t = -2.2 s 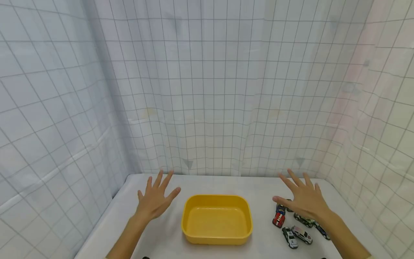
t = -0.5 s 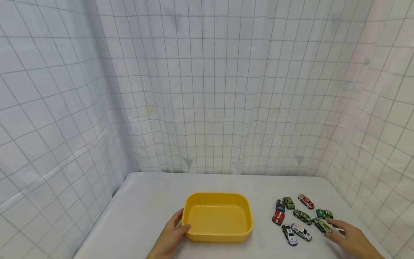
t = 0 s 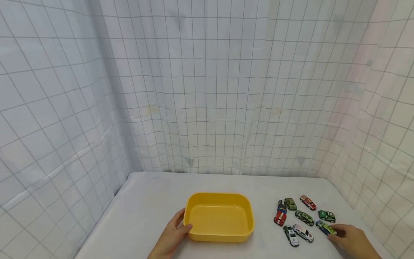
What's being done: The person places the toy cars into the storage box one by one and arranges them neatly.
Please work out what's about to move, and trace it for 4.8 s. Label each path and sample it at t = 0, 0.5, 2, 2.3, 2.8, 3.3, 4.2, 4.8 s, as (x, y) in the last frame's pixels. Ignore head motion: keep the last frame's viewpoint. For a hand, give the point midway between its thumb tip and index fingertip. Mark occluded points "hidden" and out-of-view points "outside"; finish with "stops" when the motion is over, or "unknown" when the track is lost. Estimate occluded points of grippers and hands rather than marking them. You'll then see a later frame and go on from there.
lime green and blue toy car: (326, 229) hidden (266, 197) (253, 195) (235, 194) (212, 201) (202, 209) (202, 210)

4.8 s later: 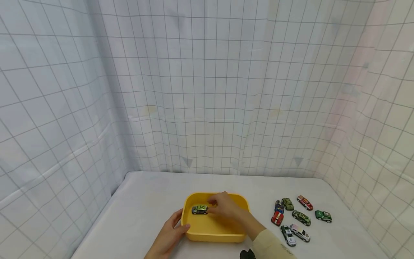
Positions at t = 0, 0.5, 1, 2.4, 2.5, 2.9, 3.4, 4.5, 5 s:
right hand: (200, 206) (208, 204) (218, 203) (255, 196) (258, 196) (272, 199) (289, 202) (314, 215) (312, 214)

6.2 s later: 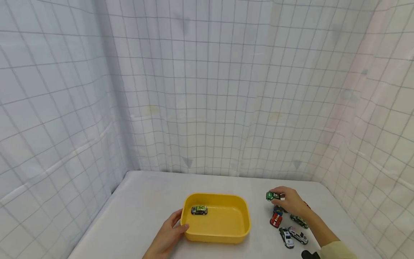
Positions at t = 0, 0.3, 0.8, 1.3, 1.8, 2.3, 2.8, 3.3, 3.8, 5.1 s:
dark green toy car: (275, 196) (267, 196) (254, 196) (244, 196) (236, 197) (228, 199) (220, 203) (217, 209) stops
right hand: (263, 196) (255, 196) (243, 196) (233, 197) (225, 199) (218, 200) (210, 204) (206, 209) (206, 210) (220, 202)

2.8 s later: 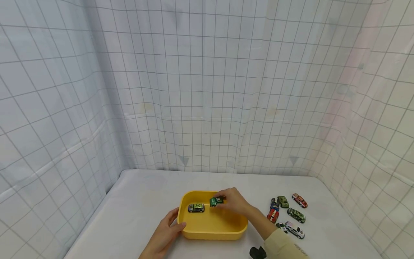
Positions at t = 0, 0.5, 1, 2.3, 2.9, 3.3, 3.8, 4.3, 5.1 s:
dark green toy car: (217, 201) (214, 207) stops
right hand: (207, 203) (203, 208) (203, 209) (218, 200) (230, 199) (238, 199) (249, 200) (259, 204) (280, 219)

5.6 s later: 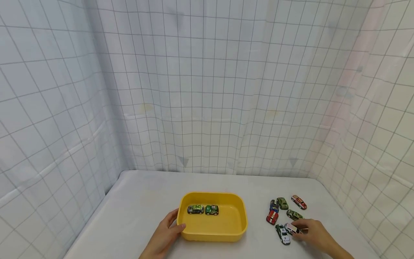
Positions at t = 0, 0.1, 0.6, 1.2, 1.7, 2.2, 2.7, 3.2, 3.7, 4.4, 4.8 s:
white and pink toy car: (294, 229) (294, 230) (294, 229) (292, 216) (275, 203) (259, 199) (243, 197) (230, 200) (226, 204) (225, 207) (225, 208)
right hand: (284, 230) (284, 230) (285, 229) (282, 214) (264, 202) (248, 199) (232, 197) (221, 200) (217, 203) stops

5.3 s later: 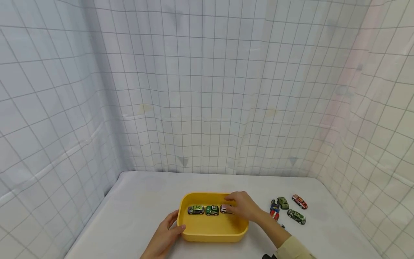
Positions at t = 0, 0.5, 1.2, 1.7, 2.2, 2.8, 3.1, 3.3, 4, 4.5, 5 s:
white and green toy police car: (284, 234) (284, 234) (284, 234) (284, 234) (284, 234) (284, 234) (284, 234) (285, 233) (287, 226) (283, 220) (271, 210)
right hand: (217, 203) (226, 201) (242, 203) (253, 207) (263, 215) (272, 225) (273, 230) (274, 230) (276, 226) (272, 221) (259, 210)

